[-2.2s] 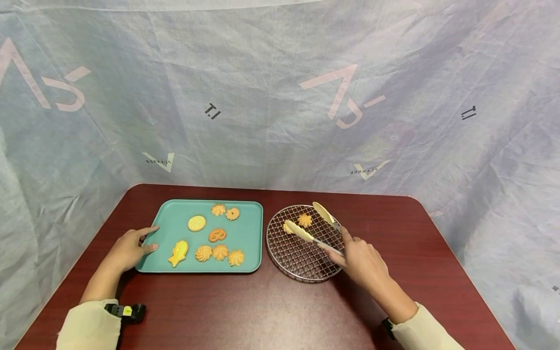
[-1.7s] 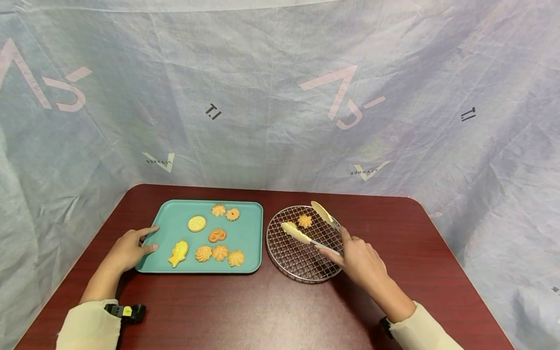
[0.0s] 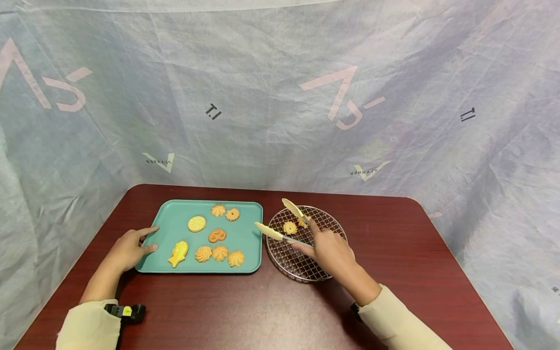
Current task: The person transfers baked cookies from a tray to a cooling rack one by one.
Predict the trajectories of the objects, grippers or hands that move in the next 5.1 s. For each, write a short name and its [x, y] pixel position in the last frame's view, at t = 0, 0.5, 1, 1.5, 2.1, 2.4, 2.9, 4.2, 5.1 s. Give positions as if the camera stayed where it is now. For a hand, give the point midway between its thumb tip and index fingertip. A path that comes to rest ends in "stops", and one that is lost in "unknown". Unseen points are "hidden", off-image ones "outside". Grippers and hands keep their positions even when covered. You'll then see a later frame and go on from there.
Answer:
metal tongs with cream tips: [298, 231] [290, 232] [282, 232] [275, 232] [269, 231] [266, 231] [261, 230] stops
right hand: [301, 231] [294, 231] [286, 231] [277, 230] [270, 231] stops

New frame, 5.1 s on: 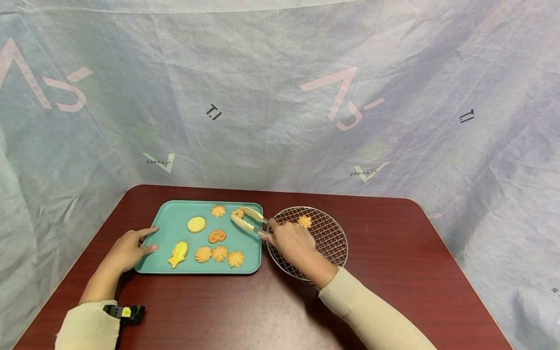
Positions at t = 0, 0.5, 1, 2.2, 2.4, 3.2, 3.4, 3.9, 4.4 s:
metal tongs with cream tips: [263, 227] [270, 229] [284, 229] [329, 231] [338, 233] [350, 237] [350, 239] [350, 241] [345, 242]
ring-shaped flower cookie: [238, 214] [246, 214] [258, 214] [301, 212] [312, 214] [323, 218] stops
right hand: [266, 229] [275, 232] [289, 231] [333, 235] [344, 237] [355, 240] [355, 242] stops

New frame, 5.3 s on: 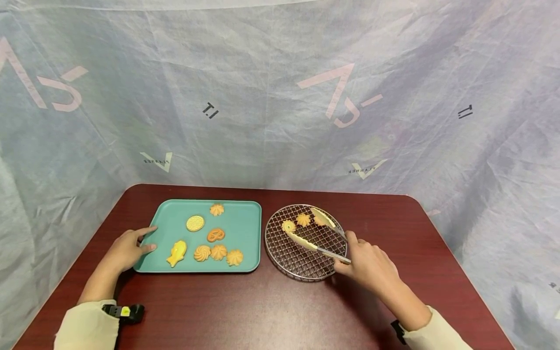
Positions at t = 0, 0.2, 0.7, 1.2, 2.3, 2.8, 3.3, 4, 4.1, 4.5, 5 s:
metal tongs with cream tips: [333, 243] [327, 244] [316, 246] [307, 249] [280, 255] [272, 257] [264, 260] [265, 258] [266, 258] [271, 256] [278, 256]
golden swirl cookie: [235, 257] [235, 257] [235, 257] [235, 257] [235, 257] [235, 257] [232, 254] [234, 249] [235, 249] [240, 247] [246, 245]
right hand: [345, 252] [341, 252] [328, 253] [319, 254] [289, 260] [281, 261] [277, 267] [279, 267] [279, 267] [284, 265] [291, 265]

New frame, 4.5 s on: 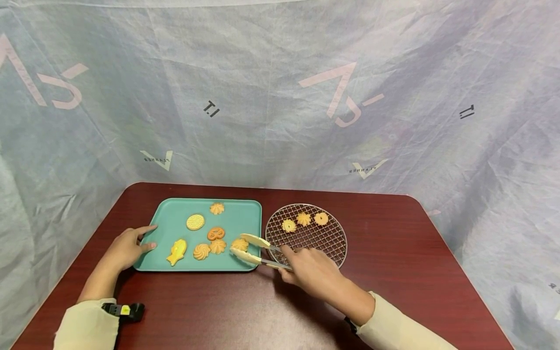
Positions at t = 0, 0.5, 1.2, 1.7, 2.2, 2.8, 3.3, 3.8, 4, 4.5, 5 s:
metal tongs with cream tips: [271, 256] [278, 255] [291, 254] [301, 254] [309, 255] [311, 256] [312, 256] [310, 253] [308, 253] [292, 255] [276, 258]
golden swirl cookie: [240, 246] [246, 244] [260, 241] [268, 239] [277, 240] stops
right hand: [284, 265] [291, 264] [303, 261] [311, 259] [319, 262] [323, 265] [322, 264] [324, 261] [321, 261] [305, 261] [287, 264]

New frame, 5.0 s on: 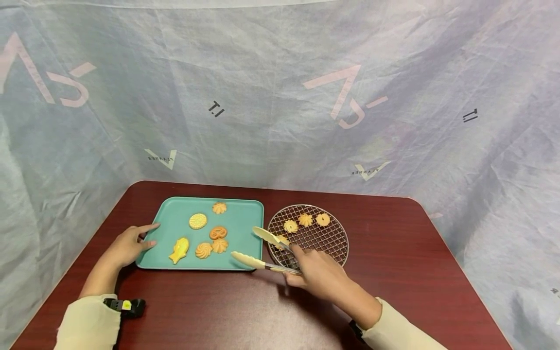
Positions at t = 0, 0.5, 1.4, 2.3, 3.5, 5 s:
metal tongs with cream tips: [278, 258] [262, 260] [252, 258] [254, 258] [272, 252] [308, 253]
orange ridged swirl cookie: [220, 246] [220, 246] [221, 245] [221, 244] [239, 237] [274, 232]
right hand: [289, 264] [274, 269] [262, 265] [265, 265] [284, 260] [318, 259]

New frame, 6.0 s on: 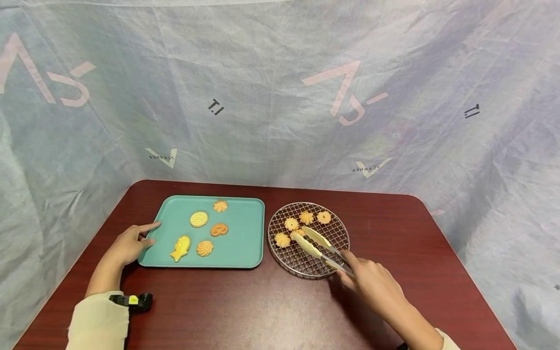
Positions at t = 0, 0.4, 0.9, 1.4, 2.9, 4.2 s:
metal tongs with cream tips: [330, 256] [332, 259] [334, 261] [332, 257] [304, 250] [279, 249]
right hand: [341, 263] [345, 270] [347, 270] [344, 268] [313, 254] [285, 254]

